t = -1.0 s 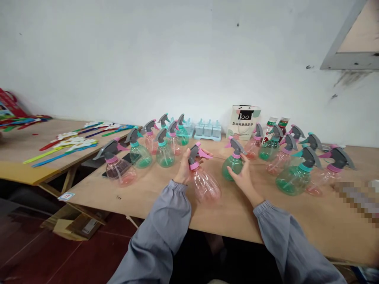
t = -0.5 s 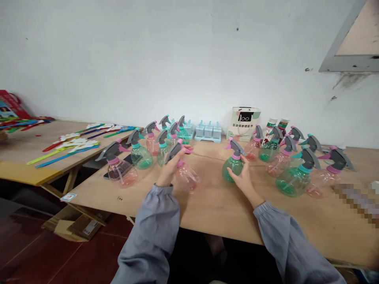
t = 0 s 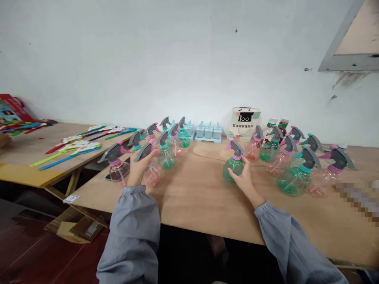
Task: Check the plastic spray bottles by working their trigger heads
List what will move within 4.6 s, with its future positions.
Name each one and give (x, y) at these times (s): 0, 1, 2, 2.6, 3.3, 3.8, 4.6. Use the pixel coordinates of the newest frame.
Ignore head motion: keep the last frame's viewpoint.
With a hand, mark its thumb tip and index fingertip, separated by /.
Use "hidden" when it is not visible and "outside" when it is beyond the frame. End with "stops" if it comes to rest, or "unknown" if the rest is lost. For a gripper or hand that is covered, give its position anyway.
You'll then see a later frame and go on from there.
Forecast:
green spray bottle with pink collar: (233, 165) (219, 171) (209, 179) (210, 178) (209, 172) (198, 166) (198, 154)
pink spray bottle: (254, 146) (254, 146) (244, 159) (242, 162) stops
left hand: (156, 151)/(152, 151) (230, 158)/(222, 148) (204, 161)/(206, 156) (205, 160)/(206, 156) (203, 157)/(205, 152) (201, 154)/(204, 149) (200, 161)/(193, 152)
right hand: (229, 168)/(240, 156) (214, 183)/(219, 165) (238, 162)/(249, 153) (236, 166)/(246, 155) stops

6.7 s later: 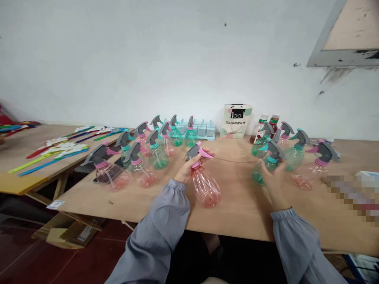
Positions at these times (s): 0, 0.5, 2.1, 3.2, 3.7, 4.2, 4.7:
pink spray bottle: (204, 182) (201, 183) (194, 171) (186, 144) (183, 142) stops
green spray bottle with teal collar: (266, 166) (250, 166) (235, 166) (235, 166) (221, 168) (206, 168) (207, 173)
pink spray bottle: (275, 142) (275, 142) (275, 142) (275, 142) (275, 142) (270, 152) (258, 152)
left hand: (201, 154)/(206, 151) (201, 154)/(203, 155) (197, 150)/(197, 150) (195, 148)/(181, 138) (225, 166)/(214, 145) (202, 149)/(198, 143) (202, 157)/(201, 148)
right hand: (259, 160)/(274, 156) (246, 163)/(258, 154) (230, 171)/(241, 158) (230, 171)/(239, 158) (214, 177)/(227, 160) (247, 156)/(264, 144) (250, 158)/(264, 151)

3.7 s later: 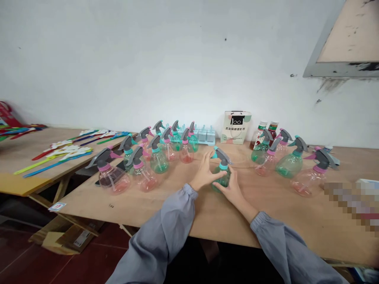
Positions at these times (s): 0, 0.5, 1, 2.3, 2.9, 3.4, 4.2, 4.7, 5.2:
green spray bottle with teal collar: (221, 173) (206, 173) (207, 178) (202, 183) (202, 180) (179, 166) (178, 160) stops
pink spray bottle: (266, 159) (269, 158) (258, 158) (231, 166) (231, 166) (231, 167) (225, 169) (205, 177) (204, 178)
green spray bottle with teal collar: (260, 148) (260, 148) (260, 148) (260, 148) (260, 148) (260, 148) (260, 148) (260, 148) (246, 157)
left hand: (225, 171)/(214, 150) (202, 154)/(199, 149) (202, 161)/(201, 153) (196, 162)/(199, 157) (194, 162)/(197, 158) (182, 149)/(177, 154) (205, 170)/(189, 151) (213, 164)/(210, 155) (211, 164)/(212, 155)
right hand: (214, 182)/(227, 165) (246, 161)/(262, 150) (249, 164)/(263, 157) (226, 174)/(234, 160) (226, 175)/(234, 160) (226, 175)/(234, 160) (218, 180)/(229, 163) (247, 157)/(257, 153) unknown

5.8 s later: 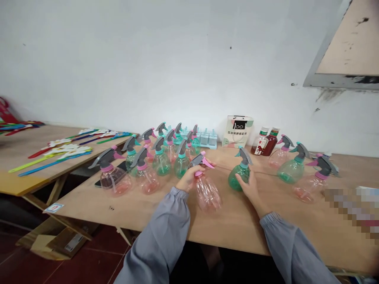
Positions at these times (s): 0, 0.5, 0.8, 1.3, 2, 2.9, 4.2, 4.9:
pink spray bottle: (206, 188) (209, 187) (210, 190) (215, 193) (210, 194) (173, 178) stops
green spray bottle with teal collar: (240, 172) (239, 173) (239, 174) (239, 173) (239, 174) (238, 174) (217, 196) (218, 200)
pink spray bottle: (313, 183) (313, 183) (313, 183) (313, 183) (313, 183) (313, 183) (288, 184) (241, 171)
left hand: (206, 169)/(209, 165) (205, 170)/(203, 168) (205, 171)/(204, 168) (208, 172)/(206, 170) (211, 171)/(212, 171) (164, 195)/(138, 170) (212, 165)/(216, 164) (214, 168)/(216, 171)
right hand: (236, 174)/(244, 165) (236, 174)/(244, 165) (236, 174)/(244, 165) (235, 174)/(244, 165) (235, 175)/(242, 165) (233, 177)/(242, 166) (282, 179)/(288, 177) (237, 170)/(241, 164)

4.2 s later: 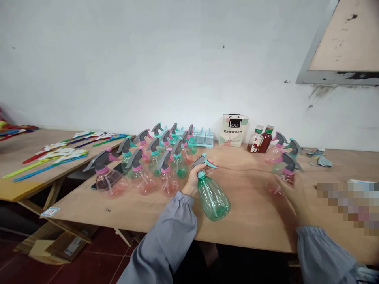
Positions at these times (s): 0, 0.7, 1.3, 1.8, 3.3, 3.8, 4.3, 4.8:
green spray bottle with teal collar: (211, 193) (211, 197) (214, 196) (212, 198) (208, 166) (208, 153) (207, 141) (208, 142)
pink spray bottle: (282, 179) (237, 168) (240, 170) (240, 170) (239, 171) (240, 171) (237, 173) (235, 172)
left hand: (207, 163)/(211, 163) (208, 166)/(210, 169) (207, 165)/(211, 167) (209, 165)/(211, 171) (209, 175)/(201, 160) (214, 162)/(202, 151) (212, 150)/(201, 143) (226, 152)/(221, 145)
right hand: (276, 175)/(282, 173) (233, 167)/(237, 161) (234, 169)/(239, 163) (234, 169)/(239, 163) (234, 169)/(238, 163) (234, 170)/(238, 164) (232, 172)/(235, 165) (228, 174)/(236, 164)

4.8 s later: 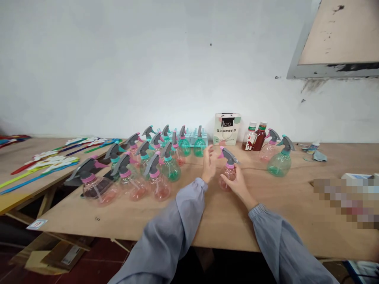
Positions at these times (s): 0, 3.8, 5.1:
pink spray bottle: (228, 173) (195, 179) (196, 158)
green spray bottle with teal collar: (280, 160) (233, 168) (231, 170)
left hand: (217, 153)/(213, 146) (200, 165)/(202, 159) (210, 161)/(198, 150)

